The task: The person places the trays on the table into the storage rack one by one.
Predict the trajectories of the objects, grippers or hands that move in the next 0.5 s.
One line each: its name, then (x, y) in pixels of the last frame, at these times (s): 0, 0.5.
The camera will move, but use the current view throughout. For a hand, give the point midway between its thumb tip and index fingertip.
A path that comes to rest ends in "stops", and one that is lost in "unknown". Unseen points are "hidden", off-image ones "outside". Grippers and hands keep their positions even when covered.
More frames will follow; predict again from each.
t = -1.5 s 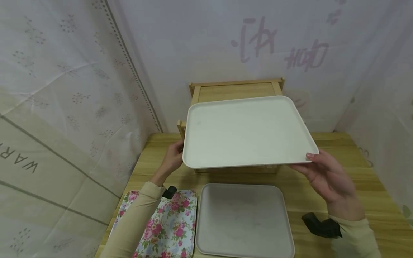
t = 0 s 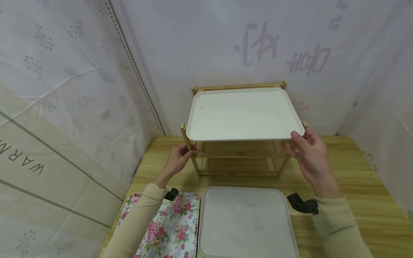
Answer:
right hand: (291, 130) (286, 138)

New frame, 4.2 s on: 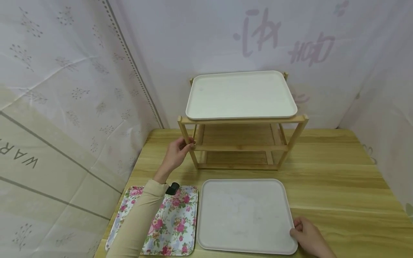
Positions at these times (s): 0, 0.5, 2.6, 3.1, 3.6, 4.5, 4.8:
light grey tray: (246, 215) (247, 213) hidden hidden (240, 150) (240, 145) (240, 144)

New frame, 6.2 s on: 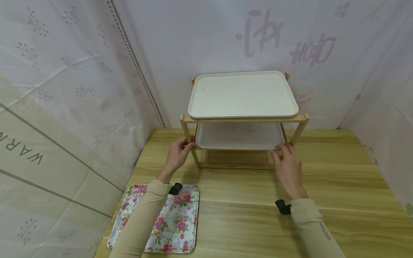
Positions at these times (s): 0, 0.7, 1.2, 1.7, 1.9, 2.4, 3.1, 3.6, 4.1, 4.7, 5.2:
floral patterned tray: (163, 219) (163, 219) (163, 219) (163, 219) (163, 219) (162, 219) (162, 219) (170, 215) (178, 212) (198, 208) (220, 201)
right hand: (269, 150) (270, 147) (244, 165) (197, 231) (189, 242) (190, 243) (189, 239) (199, 229) (210, 223) (230, 214) (254, 210)

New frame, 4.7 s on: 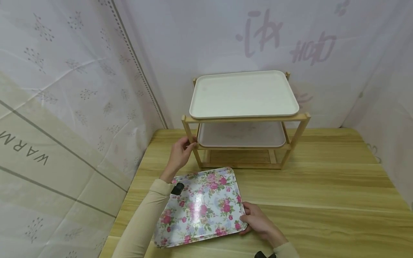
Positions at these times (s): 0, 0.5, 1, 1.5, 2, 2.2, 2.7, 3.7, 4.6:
floral patterned tray: (200, 207) (222, 201) (238, 197) (243, 186) (240, 178) (239, 174) (239, 166) (239, 165) (239, 158)
right hand: (232, 214) (256, 210) (274, 209) (276, 202) (271, 194) (269, 190) (269, 179) (258, 186) (257, 171)

